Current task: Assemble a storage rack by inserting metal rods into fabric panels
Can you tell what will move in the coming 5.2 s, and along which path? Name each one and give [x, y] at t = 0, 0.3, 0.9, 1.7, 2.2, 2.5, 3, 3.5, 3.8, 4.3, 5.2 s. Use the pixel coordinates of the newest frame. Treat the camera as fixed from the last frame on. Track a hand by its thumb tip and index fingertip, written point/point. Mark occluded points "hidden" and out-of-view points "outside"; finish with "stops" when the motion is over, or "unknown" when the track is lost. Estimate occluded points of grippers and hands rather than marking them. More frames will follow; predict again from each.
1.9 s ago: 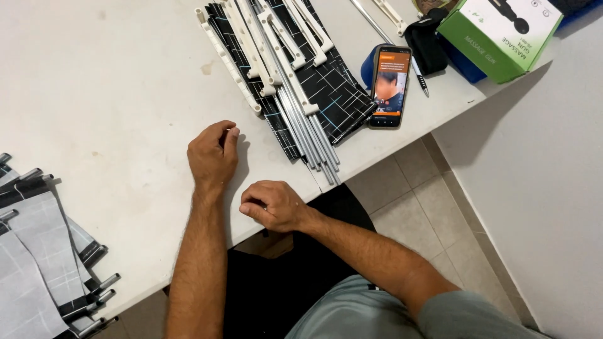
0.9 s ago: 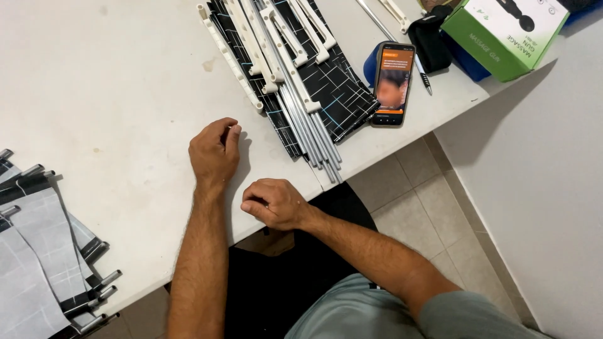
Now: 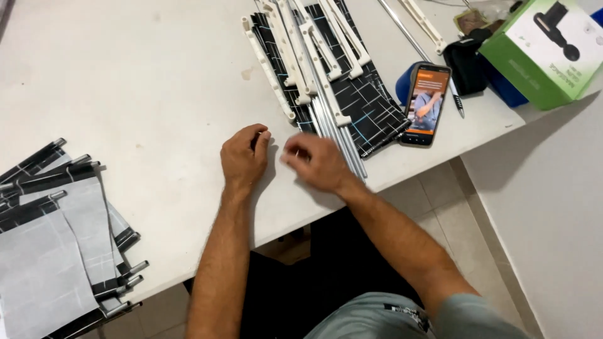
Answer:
bunch of white plastic connectors: [288, 55] [288, 55] [283, 38] outside [271, 24] [245, 53] outside [383, 14] stops
black grid-patterned fabric panel: [367, 104] [367, 104] [367, 104] [367, 104] [367, 104] [367, 104] [367, 104] [367, 104] [367, 104] [372, 122] [377, 85]
right hand: [283, 160]/[283, 152] [276, 76]/[299, 48] [288, 63]/[299, 60] [276, 44]/[292, 24] [273, 63]/[286, 54] [269, 95]/[278, 81] [306, 41]/[307, 18] [334, 49]/[338, 47] [362, 98]/[368, 90] [358, 128]/[374, 95] [428, 35]/[454, 40]

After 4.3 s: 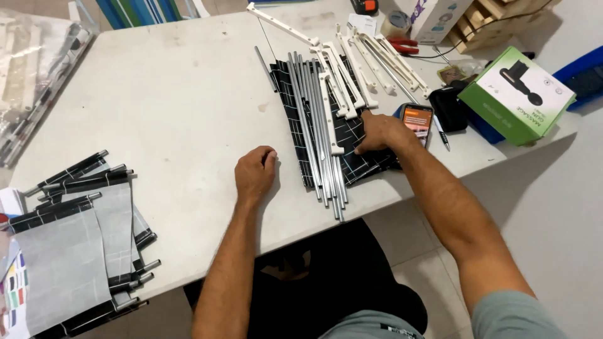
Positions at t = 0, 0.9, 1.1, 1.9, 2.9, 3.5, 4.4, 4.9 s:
black grid-patterned fabric panel: [366, 146] [368, 100] [345, 93] [253, 180] [254, 177] stops
short metal rod: [266, 69] [266, 69] [266, 69] [264, 65] [332, 217] [325, 218] [320, 224] [321, 225]
left hand: [273, 151]/[274, 152] [272, 156]/[276, 158] [274, 151]/[272, 142] [224, 225]/[219, 211] [281, 221]/[275, 214] [292, 222]/[279, 209] [288, 217]/[278, 209] [289, 217]/[278, 209]
right hand: [355, 152]/[369, 126] [398, 70]/[416, 73] [401, 52]/[410, 54] [262, 89]/[266, 77] [351, 222]/[342, 213] [342, 228]/[333, 218] [336, 235]/[325, 225] [337, 233]/[326, 225]

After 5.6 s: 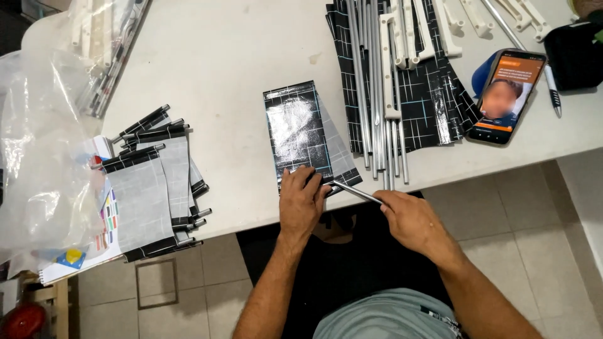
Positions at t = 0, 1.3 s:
short metal rod: [363, 194] [290, 179]
left hand: [332, 187]/[321, 176] [318, 171]/[318, 170]
right hand: [382, 204]/[371, 195] [322, 167]/[309, 149]

